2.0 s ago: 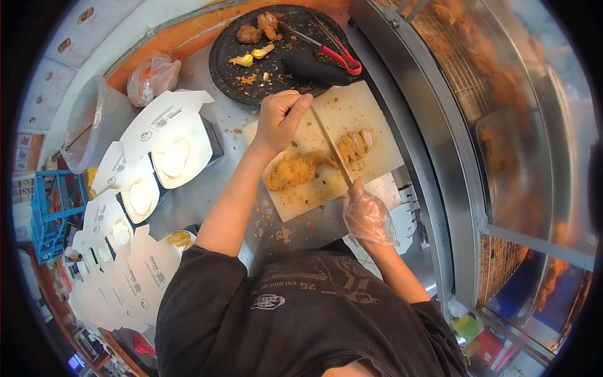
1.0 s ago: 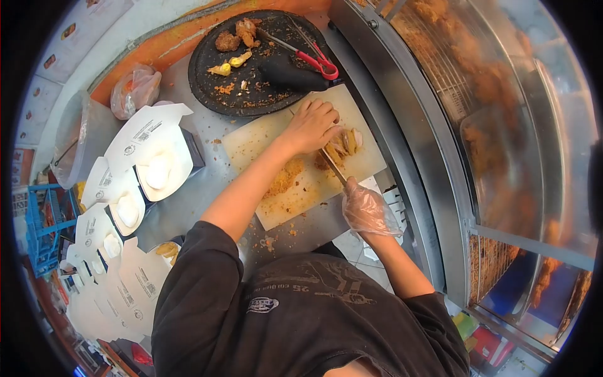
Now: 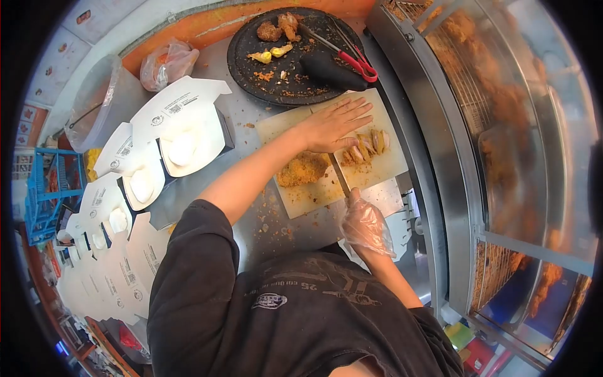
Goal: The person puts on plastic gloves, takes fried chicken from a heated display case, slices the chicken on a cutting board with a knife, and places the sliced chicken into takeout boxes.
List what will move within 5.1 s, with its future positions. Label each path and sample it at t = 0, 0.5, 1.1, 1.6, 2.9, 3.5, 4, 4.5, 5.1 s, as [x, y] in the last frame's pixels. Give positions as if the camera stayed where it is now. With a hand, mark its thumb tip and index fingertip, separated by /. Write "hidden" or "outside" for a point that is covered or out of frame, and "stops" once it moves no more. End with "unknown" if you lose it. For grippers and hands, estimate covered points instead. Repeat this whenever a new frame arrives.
yellow-handled knife: [339, 172] [324, 173] [310, 175] [290, 172] [314, 165] [299, 173] [324, 132] [321, 117] [321, 117]
left hand: [353, 143]/[370, 119] [337, 142]/[345, 109] [317, 132]/[319, 92] [297, 133]/[298, 95] [286, 186]/[276, 163] [307, 136]/[299, 99] [201, 145]/[173, 111] [252, 213]/[238, 193] [290, 219]/[274, 197]
right hand: [348, 208]/[351, 202] [336, 211]/[339, 204] [327, 213]/[327, 202] [309, 210]/[308, 202] [328, 210]/[331, 205] [313, 210]/[314, 206] [339, 141]/[345, 138] [353, 164]/[364, 130] [344, 152]/[353, 136]

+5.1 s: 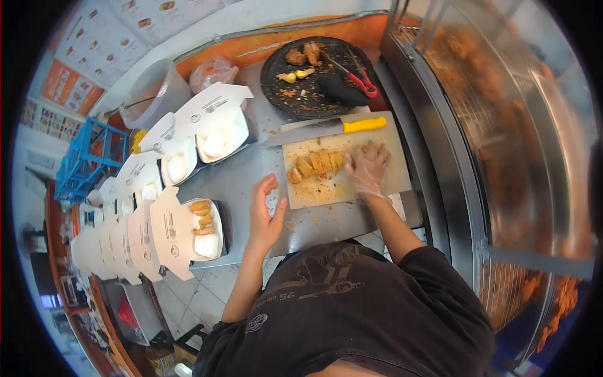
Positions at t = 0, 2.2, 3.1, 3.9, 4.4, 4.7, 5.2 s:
fried chicken fillet: [363, 158] [222, 207] stops
fried chicken fillet: [316, 165] [316, 165] [321, 167] [126, 242] hidden hidden hidden
left hand: [284, 199]/[273, 178] [148, 262]/[144, 256] [112, 277]/[106, 274] [111, 266]/[111, 260] [141, 280]/[138, 271] [331, 342]/[334, 340] [506, 255]/[516, 215]
right hand: [348, 160]/[359, 147] [199, 150]/[209, 140] [306, 158]/[314, 146] [120, 237]/[121, 236] [181, 286]/[182, 273] outside unknown

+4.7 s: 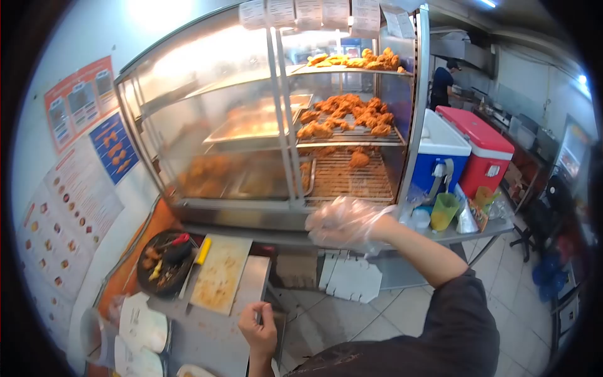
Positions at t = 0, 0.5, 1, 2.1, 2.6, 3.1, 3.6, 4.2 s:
long fried chicken piece: hidden hidden hidden [334, 50] [306, 62] [264, 142] [219, 262] [213, 270]
left hand: [262, 306]/[265, 305] [255, 189]/[249, 180] [264, 175]/[254, 167] [273, 173]/[262, 165] [240, 192]/[231, 187] [176, 278]/[171, 271] [181, 325]/[178, 320] [179, 308]/[177, 307]
right hand: [320, 236]/[318, 226] [347, 52]/[351, 53] [319, 63]/[322, 60] [337, 53]/[336, 52] [312, 70]/[310, 66] [311, 56]/[314, 60] [219, 246]/[220, 252] [212, 263]/[220, 258]

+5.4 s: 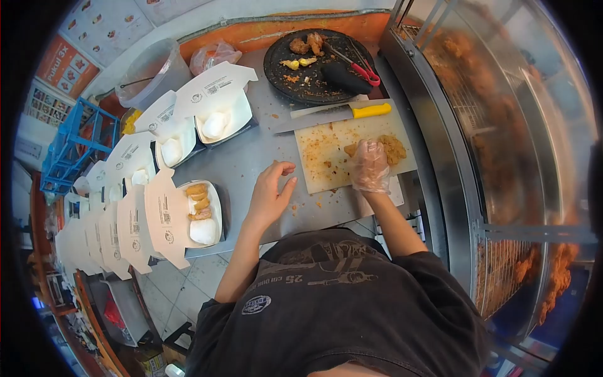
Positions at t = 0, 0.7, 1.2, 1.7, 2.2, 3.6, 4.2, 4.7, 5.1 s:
yellow-handled knife: [337, 114] [337, 114] [337, 114] [337, 114] [337, 114] [398, 148] [384, 164] stops
long fried chicken piece: [359, 152] [336, 164] [335, 162] [325, 158] [334, 161] stops
round fried chicken piece: [392, 149] [392, 149] [392, 149] [392, 149] [397, 153] [371, 146] stops
left hand: [295, 179]/[291, 168] [286, 183]/[286, 172] [292, 184]/[291, 171] [293, 182]/[292, 169] [303, 182]/[302, 169] [334, 112]/[333, 108] [408, 135]/[413, 117] [404, 132]/[412, 109] [407, 129]/[414, 106]
right hand: [359, 156]/[360, 148] [331, 164]/[344, 150] [329, 165]/[328, 147] [315, 169]/[323, 146] [365, 155]/[373, 129] [415, 175]/[417, 173] [394, 185]/[396, 183] stops

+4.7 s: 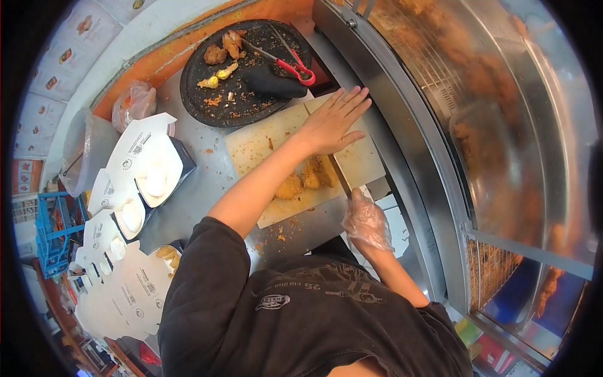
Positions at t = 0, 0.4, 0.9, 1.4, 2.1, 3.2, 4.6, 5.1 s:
yellow-handled knife: [338, 172] [341, 171] [339, 171] [336, 173] [326, 176] [298, 187] [263, 192] [261, 184]
left hand: [360, 135]/[365, 101] [362, 132]/[367, 98] [356, 135]/[358, 107] [355, 137]/[361, 107] [339, 136]/[347, 105] [308, 147]/[302, 142] [265, 151]/[260, 147] [218, 175]/[211, 167]
right hand: [351, 206]/[353, 203] [353, 204]/[356, 200] [352, 199]/[355, 198] [347, 203]/[350, 198] [336, 208]/[338, 193] [312, 217]/[314, 210] [280, 220]/[284, 219] [275, 226]/[283, 221]

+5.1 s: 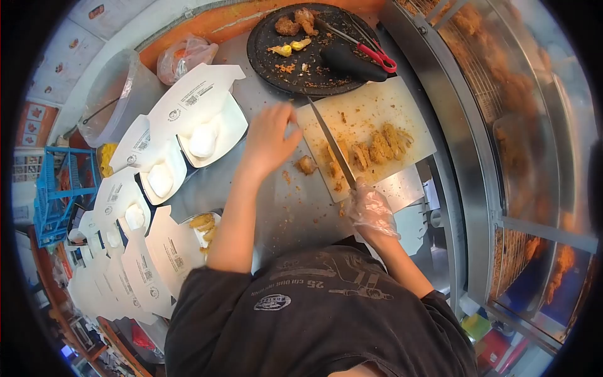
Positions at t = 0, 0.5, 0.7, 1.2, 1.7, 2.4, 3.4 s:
yellow-handled knife: [338, 154] [353, 153] [349, 154] [341, 163] [367, 108] [361, 108] hidden
round fried chicken piece: [389, 143] [389, 143] [389, 143] [389, 143] [389, 143] [389, 143] [76, 279]
left hand: [307, 135]/[298, 125] [329, 171]/[322, 155] [330, 152]/[323, 133] [339, 139]/[335, 108] [284, 148]/[259, 124] [315, 212]/[292, 192] [125, 307]/[116, 305]
right hand: [347, 197]/[352, 194] [366, 193]/[369, 192] [364, 195]/[368, 193] [350, 195]/[354, 191] [392, 119]/[396, 104] [382, 144]/[386, 130] [84, 286]/[77, 267]

